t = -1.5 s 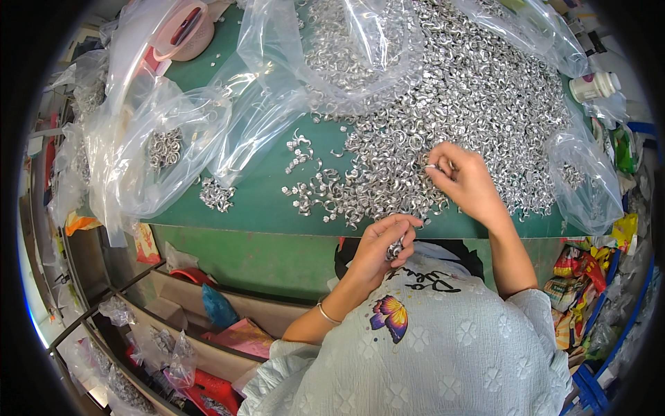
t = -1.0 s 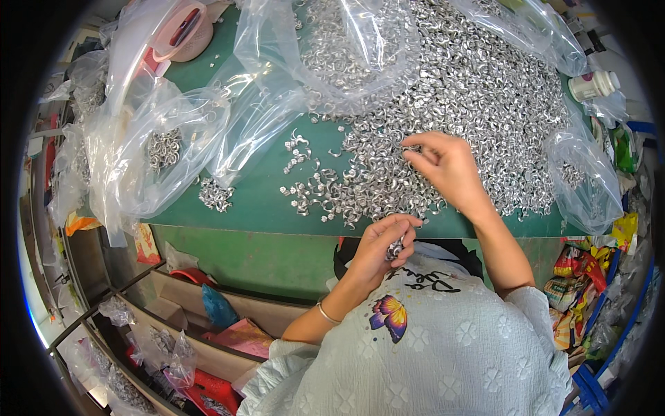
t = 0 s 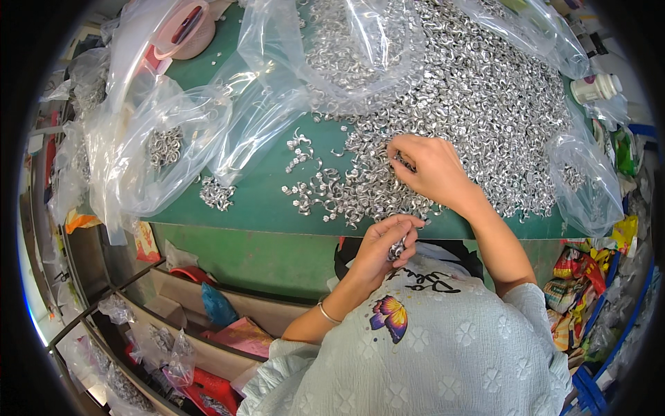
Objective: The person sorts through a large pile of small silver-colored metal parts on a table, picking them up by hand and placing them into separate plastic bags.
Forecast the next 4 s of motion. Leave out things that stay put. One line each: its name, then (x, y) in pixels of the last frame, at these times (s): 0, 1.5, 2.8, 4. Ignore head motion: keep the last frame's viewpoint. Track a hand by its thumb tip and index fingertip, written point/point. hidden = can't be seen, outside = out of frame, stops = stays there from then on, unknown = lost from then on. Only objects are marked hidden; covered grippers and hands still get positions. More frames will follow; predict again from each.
handful of small silver metal parts: (396, 250) (397, 243) (399, 248) (408, 259)
left hand: (407, 222)/(422, 225) (403, 214)/(421, 221) (406, 220)/(421, 227) (412, 227)/(429, 248)
right hand: (397, 160)/(394, 154) (422, 148)/(428, 144) (396, 190)/(401, 179) (428, 203)/(422, 197)

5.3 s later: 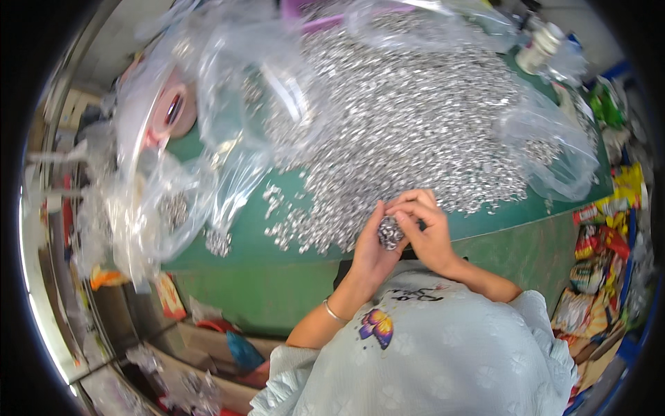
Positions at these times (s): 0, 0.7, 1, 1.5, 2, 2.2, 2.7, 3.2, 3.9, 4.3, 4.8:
handful of small silver metal parts: (390, 232) (489, 189) (521, 168) hidden hidden hidden hidden hidden hidden hidden hidden
left hand: (379, 201)/(395, 201) (490, 183)/(508, 164) (475, 179)/(493, 173) (441, 183)/(456, 175) (379, 211)/(375, 185) (377, 237)/(358, 203) (345, 217)/(341, 196) (364, 196)/(362, 180) (351, 191)/(347, 182) (360, 199)/(360, 180) (358, 202)/(363, 185)
right hand: (402, 213)/(396, 208) (490, 170)/(477, 160) (530, 159)/(526, 150) (567, 138)/(561, 122) (476, 187)/(484, 170) (413, 224)/(411, 198) (404, 212)/(401, 199) (413, 194)/(415, 191) (421, 196)/(425, 191) (429, 195)/(428, 194) (409, 158)/(415, 162)

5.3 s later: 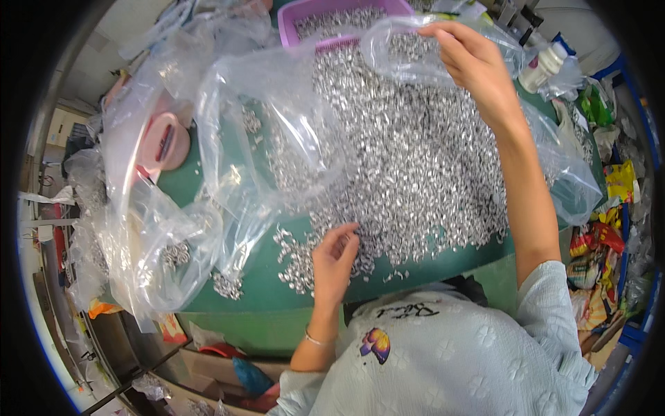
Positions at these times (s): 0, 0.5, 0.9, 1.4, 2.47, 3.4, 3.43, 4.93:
thin silver metal ring: hidden hidden hidden hidden hidden (360, 303) (360, 303) (386, 289)
left hand: (358, 237)/(358, 224) (364, 214)/(356, 203) (352, 219)/(347, 216) (342, 250)/(350, 259) (383, 278)/(375, 308) (363, 291)/(360, 293) (363, 291)/(362, 292) (363, 263)/(394, 253)
right hand: (438, 34)/(424, 38) (422, 225)/(421, 219) (430, 228)/(429, 222) (403, 243)/(399, 229) (359, 255)/(346, 236) (393, 239)/(380, 228) (388, 240)/(374, 226) (391, 295)/(384, 279)

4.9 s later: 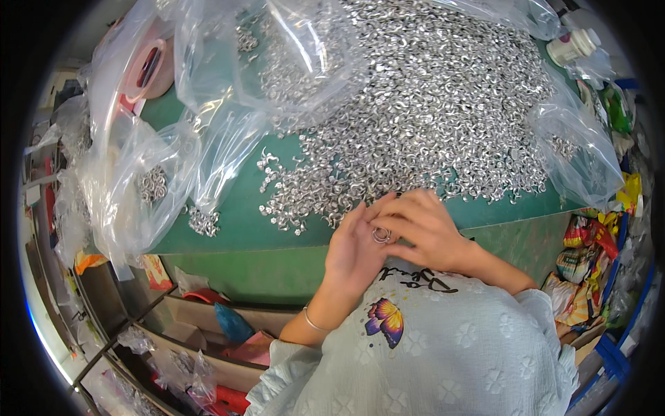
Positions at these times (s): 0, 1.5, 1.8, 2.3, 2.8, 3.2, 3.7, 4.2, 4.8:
thin silver metal ring: (381, 235) hidden hidden hidden (516, 146) hidden hidden hidden hidden
left hand: (356, 202)/(393, 194) (447, 156)/(451, 150) (440, 135)/(441, 135) (456, 142)/(457, 143) (452, 151)/(455, 143) (448, 155)/(454, 149) (420, 127)/(423, 99) (352, 203)/(342, 183) (318, 189)/(314, 173)
right hand: (386, 243)/(380, 223) (493, 157)/(482, 164) (477, 158)/(463, 155) (474, 148)/(464, 147) (512, 123)/(502, 122) (536, 11)/(515, 7) (490, 104)/(485, 90) (402, 192)/(396, 168) (399, 162)/(400, 154)

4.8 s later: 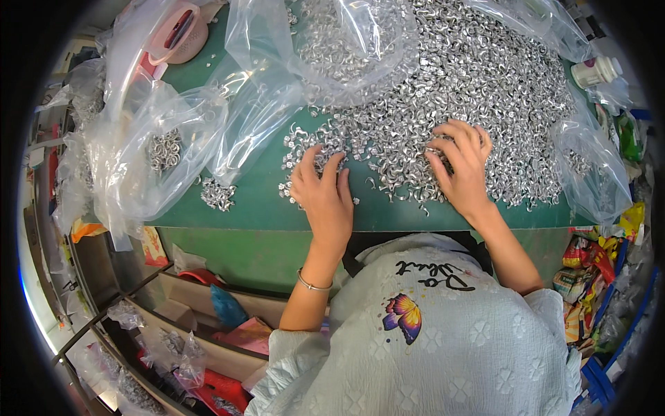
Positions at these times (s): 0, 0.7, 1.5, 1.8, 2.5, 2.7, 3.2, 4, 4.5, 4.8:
small curved silver metal part: hidden hidden hidden hidden hidden (463, 157) (451, 161) (429, 151) (429, 162) hidden
left hand: (344, 173)/(342, 156) (380, 192)/(376, 173) (377, 189)/(375, 170) (377, 190)/(373, 171) (405, 164)/(407, 144) (399, 168)/(399, 148) (398, 168)/(398, 149) (395, 166)/(396, 146) (413, 167)/(420, 151) (362, 155)/(366, 141)
right hand: (429, 156)/(431, 149) (432, 163)/(427, 156) (431, 160)/(436, 157) (435, 165)/(435, 159) (473, 143)/(458, 139) (468, 154)/(446, 138) (455, 163)/(436, 145) (431, 159)/(411, 122) (424, 171)/(415, 127) (444, 149)/(430, 138)

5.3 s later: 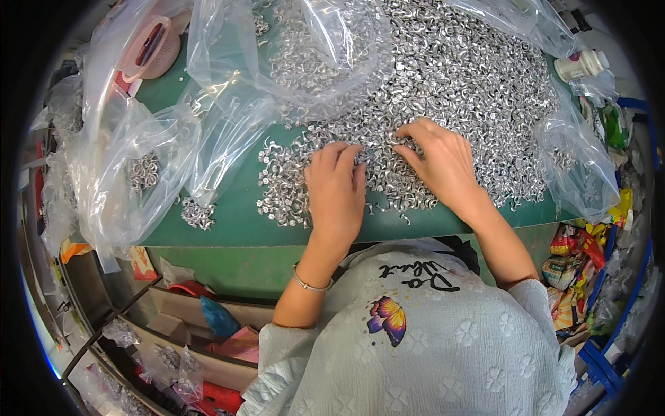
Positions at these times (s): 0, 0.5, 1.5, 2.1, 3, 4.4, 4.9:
left hand: (361, 167)/(358, 148) (354, 155)/(355, 144) (361, 183)/(360, 167) (357, 203)/(360, 187) (389, 182)/(394, 157) (401, 152)/(404, 138) (414, 156)/(426, 145)
right hand: (401, 150)/(411, 146) (415, 143)/(421, 144) (405, 146)/(403, 150) (422, 178)/(425, 169) (424, 157)/(427, 143) (494, 132)/(485, 150) (459, 138)/(443, 145)

